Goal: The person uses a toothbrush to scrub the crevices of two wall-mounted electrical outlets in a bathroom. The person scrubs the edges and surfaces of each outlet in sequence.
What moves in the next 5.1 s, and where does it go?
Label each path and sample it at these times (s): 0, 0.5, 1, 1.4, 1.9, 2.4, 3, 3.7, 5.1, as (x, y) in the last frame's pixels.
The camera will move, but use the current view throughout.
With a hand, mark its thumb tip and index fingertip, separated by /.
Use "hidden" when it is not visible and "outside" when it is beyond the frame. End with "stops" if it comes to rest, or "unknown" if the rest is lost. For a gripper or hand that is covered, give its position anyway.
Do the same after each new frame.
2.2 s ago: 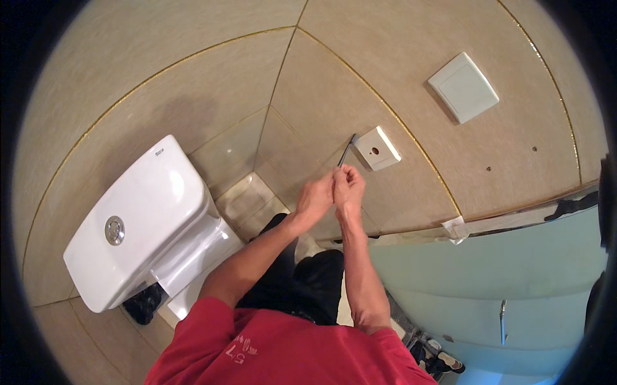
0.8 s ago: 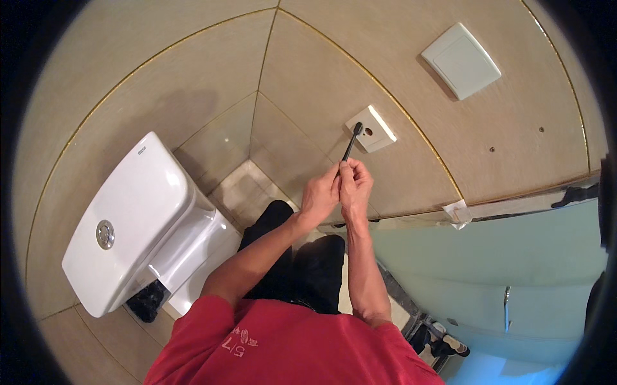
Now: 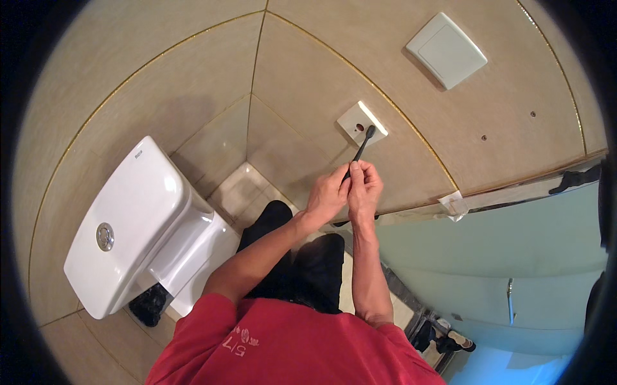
dark gray toothbrush: (358, 155) (354, 168) (357, 162) (359, 149) (358, 142) (354, 140) (349, 140) (341, 132) (335, 141)
left hand: (349, 179)/(351, 163) (344, 189)/(346, 174) (343, 186)/(343, 172) (341, 178)/(342, 171) (340, 173)/(341, 172) (341, 173)/(339, 175) (333, 170)/(330, 172) (325, 167)/(328, 164) (324, 173)/(326, 180)
right hand: (354, 164)/(349, 166) (353, 172)/(347, 175) (354, 166)/(350, 170) (357, 151)/(352, 156) (351, 151)/(349, 155) (351, 151)/(347, 154) (343, 147)/(338, 151) (336, 142)/(335, 151) (330, 152)/(331, 158)

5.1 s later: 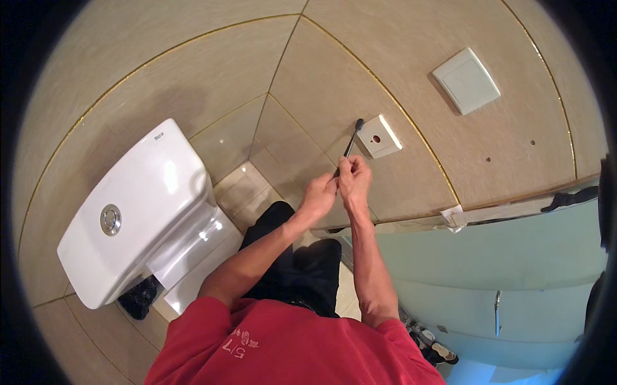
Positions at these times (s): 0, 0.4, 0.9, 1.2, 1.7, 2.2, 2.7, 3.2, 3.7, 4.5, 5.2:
dark gray toothbrush: (348, 149) (349, 150) (346, 153) (349, 169) (350, 169) (354, 171) (352, 168) (358, 175) (357, 178) (367, 178) (364, 176)
left hand: (335, 179)/(335, 186) (334, 181)/(335, 189) (335, 186)/(336, 190) (337, 199)/(339, 207) (343, 196)/(342, 209) (351, 198)/(352, 210) (348, 197)/(349, 209) (352, 205)/(352, 215) (351, 211)/(346, 213) (349, 203)/(346, 212) (342, 199)/(340, 203)
right hand: (343, 159)/(342, 165) (343, 159)/(345, 168) (342, 163)/(343, 171) (344, 179)/(346, 185) (346, 176)/(347, 177) (351, 179)/(355, 177) (348, 175)/(351, 176) (353, 183)/(356, 182) (354, 183)/(352, 184) (364, 182)/(360, 182) (360, 180)/(353, 178)

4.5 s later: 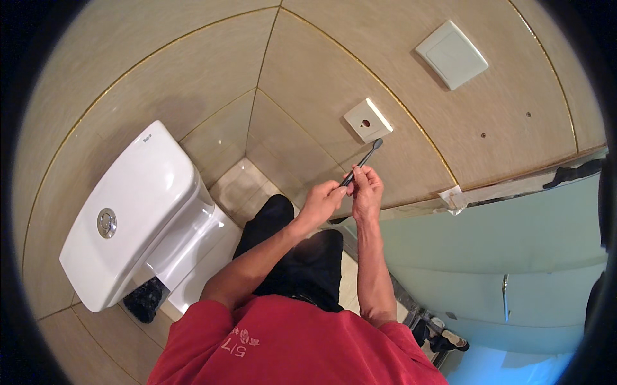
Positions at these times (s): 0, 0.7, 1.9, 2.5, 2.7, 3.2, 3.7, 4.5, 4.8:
left hand: (343, 190)/(342, 200) (337, 187)/(335, 191) (337, 187)/(336, 192) (340, 187)/(340, 191) (340, 188)/(340, 193) (335, 188)/(336, 193) (338, 187)/(339, 194) (340, 183)/(340, 190) (343, 180)/(343, 187)
right hand: (358, 168)/(353, 168) (354, 167)/(346, 165) (354, 167)/(343, 168) (356, 166)/(347, 167) (354, 169)/(346, 170) (349, 168)/(341, 171) (351, 168)/(343, 171) (353, 166)/(344, 166) (358, 162)/(349, 162)

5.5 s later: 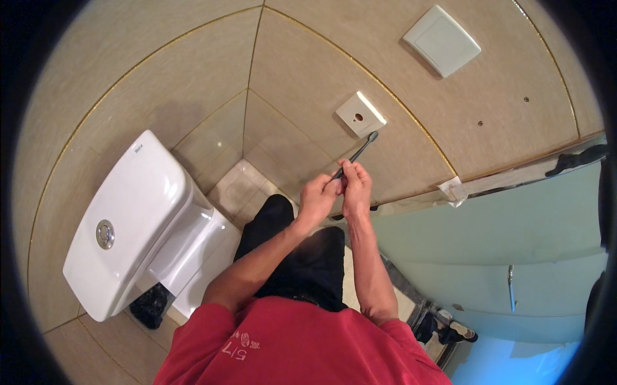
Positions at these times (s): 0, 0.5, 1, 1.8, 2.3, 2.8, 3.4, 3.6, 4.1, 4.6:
left hand: (334, 183)/(336, 190) (334, 183)/(335, 190) (335, 182)/(336, 190) (333, 183)/(334, 191) (330, 186)/(331, 193) (328, 189)/(330, 195) (327, 189)/(331, 196) (329, 189)/(332, 197) (345, 196)/(348, 207) (354, 198)/(359, 210)
right hand: (348, 161)/(338, 163) (347, 162)/(338, 165) (348, 162)/(340, 163) (346, 164)/(337, 166) (342, 166)/(335, 169) (339, 168)/(332, 171) (337, 169)/(330, 172) (337, 169)/(331, 175) (348, 174)/(350, 189) (355, 174)/(357, 187)

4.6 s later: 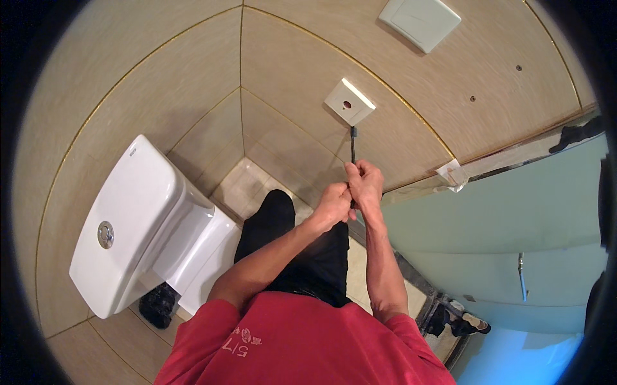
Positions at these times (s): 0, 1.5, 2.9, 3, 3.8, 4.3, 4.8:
left hand: (352, 188)/(357, 200) (357, 187)/(362, 198) (356, 183)/(359, 196) (352, 176)/(355, 191) (347, 175)/(347, 191) (353, 187)/(354, 200) (350, 188)/(350, 201)
right hand: (351, 163)/(354, 176) (354, 167)/(352, 170) (352, 162)/(351, 164) (347, 155)/(346, 157) (342, 154)/(342, 154) (351, 166)/(349, 166) (348, 165)/(347, 166)

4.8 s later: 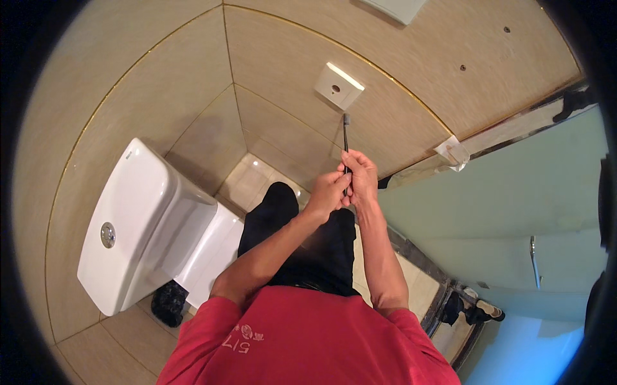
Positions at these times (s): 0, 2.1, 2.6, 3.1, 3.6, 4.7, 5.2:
dark gray toothbrush: (346, 146) (343, 146) (341, 146) (341, 146) (341, 149) (339, 158) (336, 160)
left hand: (349, 175)/(349, 188) (344, 174)/(345, 190) (342, 172)/(342, 189) (341, 172)/(341, 189) (340, 177)/(341, 190) (336, 185)/(338, 196) (333, 187)/(336, 198)
right hand: (345, 152)/(344, 153) (342, 152)/(340, 155) (340, 151)/(338, 153) (339, 151)/(337, 154) (339, 154)/(337, 157) (336, 163)/(335, 165) (333, 166)/(332, 168)

